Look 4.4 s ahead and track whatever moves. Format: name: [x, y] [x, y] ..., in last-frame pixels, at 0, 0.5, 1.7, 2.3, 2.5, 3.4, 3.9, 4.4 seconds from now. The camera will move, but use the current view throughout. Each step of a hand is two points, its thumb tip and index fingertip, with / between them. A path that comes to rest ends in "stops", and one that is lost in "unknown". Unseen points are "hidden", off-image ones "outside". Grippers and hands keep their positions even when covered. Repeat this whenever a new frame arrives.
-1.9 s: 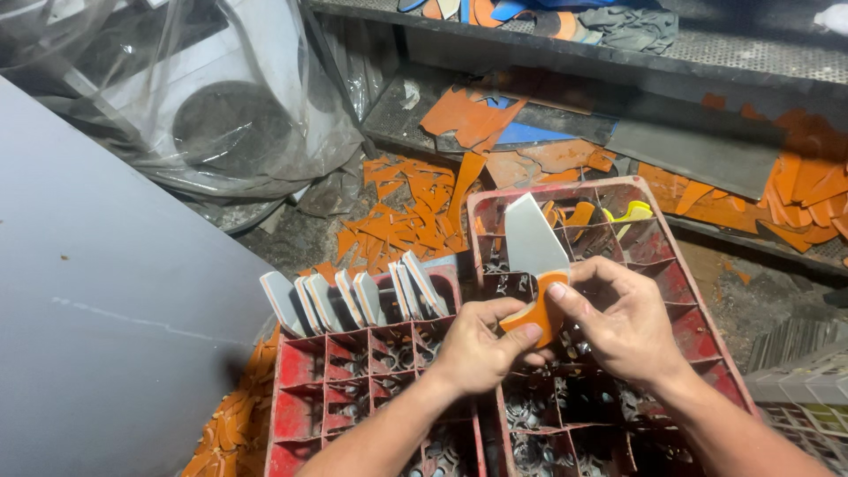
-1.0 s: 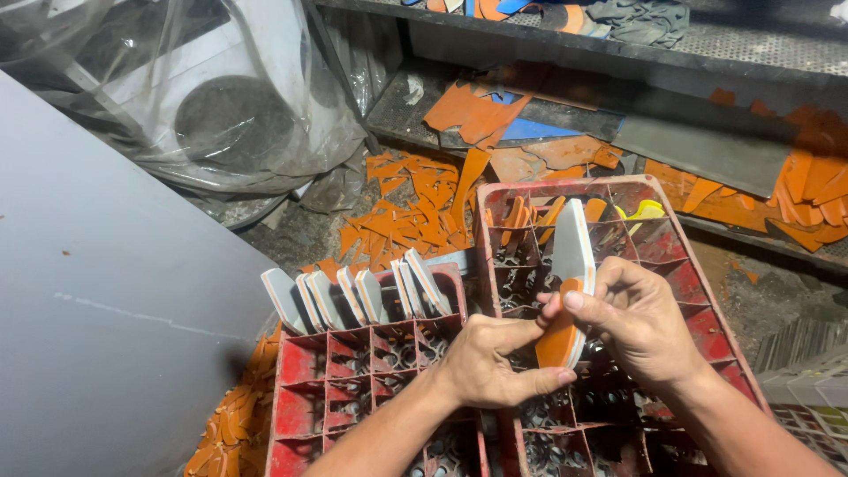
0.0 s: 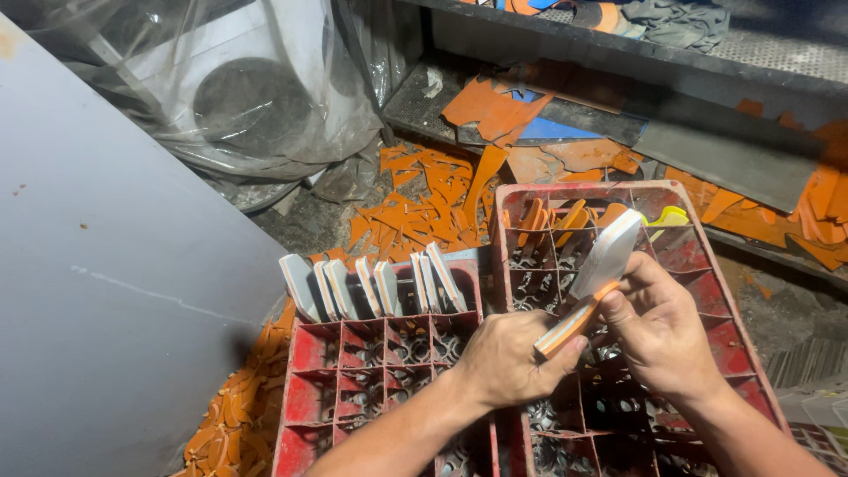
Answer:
grey knife-shaped plastic blank with orange grip: [598, 280] [647, 252] [684, 222] [644, 259] [628, 255] [589, 260] [586, 255] [583, 252]
curved orange handle piece: hidden hidden [571, 270] [563, 311] [556, 301] [553, 278] stops
left hand: [580, 346]/[569, 340] [598, 385]/[550, 372] [553, 306]/[563, 315] [554, 325]/[551, 309] [549, 312]/[545, 298] [553, 310]/[551, 285] stops
right hand: [601, 294]/[593, 273] [578, 268]/[590, 256] [627, 263]/[633, 239] [576, 291]/[588, 273] [598, 283]/[581, 244] [562, 284]/[561, 266] [561, 282]/[560, 266] [558, 280]/[556, 259]

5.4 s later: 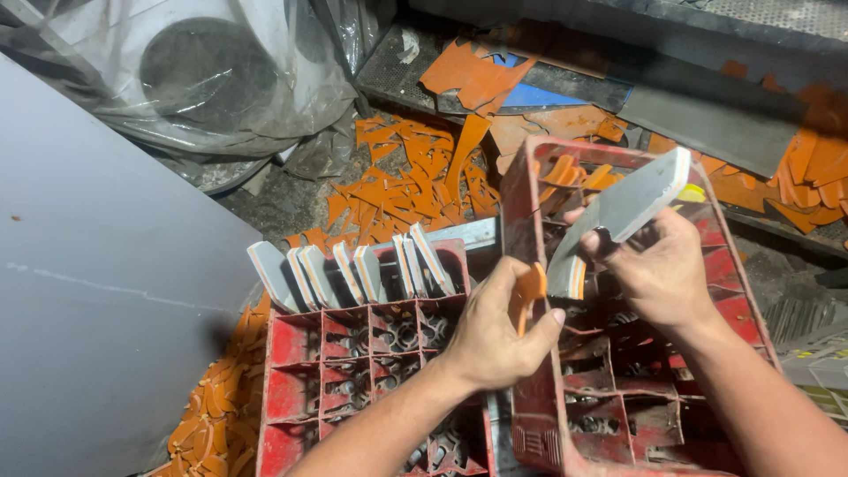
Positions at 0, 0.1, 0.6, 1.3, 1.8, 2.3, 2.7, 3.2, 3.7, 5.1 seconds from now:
grey knife-shaped plastic blank with orange grip: [613, 215] [621, 215] [592, 200] [758, 158] [644, 204] [595, 242] [598, 232] [661, 222] [596, 265] [602, 247]
curved orange handle piece: [530, 291] [530, 312] [545, 333] [532, 338] [523, 341] [501, 299] [488, 290] [515, 271] [549, 279] [558, 271]
red plastic bottle crate: [649, 305] [649, 305] [649, 305] [611, 348] [602, 340] stops
left hand: [553, 310]/[532, 289] [566, 310]/[541, 293] [578, 342]/[546, 314] outside/[544, 474] [550, 379]/[527, 361] [531, 289]/[524, 276] [521, 271]/[506, 279] [525, 285]/[510, 269] [568, 291]/[536, 223] [562, 293]/[552, 247]
right hand: [588, 236]/[590, 211] [591, 236]/[598, 207] [574, 215]/[573, 191] [753, 151]/[718, 158] [619, 225]/[621, 193] [563, 249]/[584, 215] [574, 241]/[593, 213] [626, 245]/[618, 201] [573, 289]/[566, 252] [573, 270]/[568, 252]

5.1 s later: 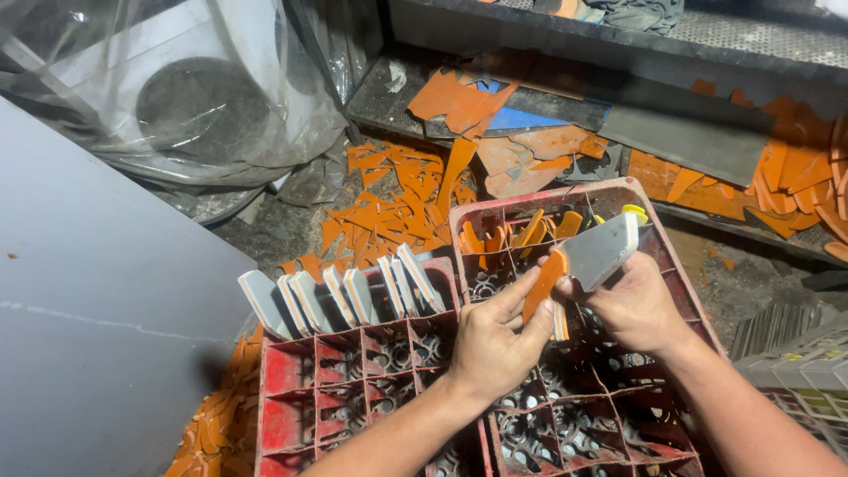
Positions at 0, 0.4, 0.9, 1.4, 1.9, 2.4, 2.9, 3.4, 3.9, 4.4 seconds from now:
grey knife-shaped plastic blank with orange grip: [587, 260] [584, 259] [583, 253] [581, 253] [583, 254] [588, 262] [584, 255] [575, 250] [610, 277] [587, 274]
curved orange handle piece: [545, 285] [544, 285] [544, 284] [552, 274] [551, 273] [556, 274] [554, 280] [549, 279] [575, 311] [561, 303]
left hand: [549, 307]/[538, 262] [551, 307]/[537, 266] [552, 306]/[540, 266] [553, 309]/[544, 272] [552, 307]/[546, 275] [553, 310]/[547, 277] [560, 323]/[543, 262] [530, 306]/[515, 240] [557, 331]/[548, 315] [580, 338]/[579, 320]
right hand: [560, 284]/[554, 266] [561, 284]/[556, 263] [562, 283]/[559, 265] [561, 280]/[557, 260] [557, 283]/[555, 252] [558, 287]/[558, 253] [568, 273]/[576, 239] [569, 277]/[570, 248] [602, 289]/[579, 265] [566, 308]/[550, 267]

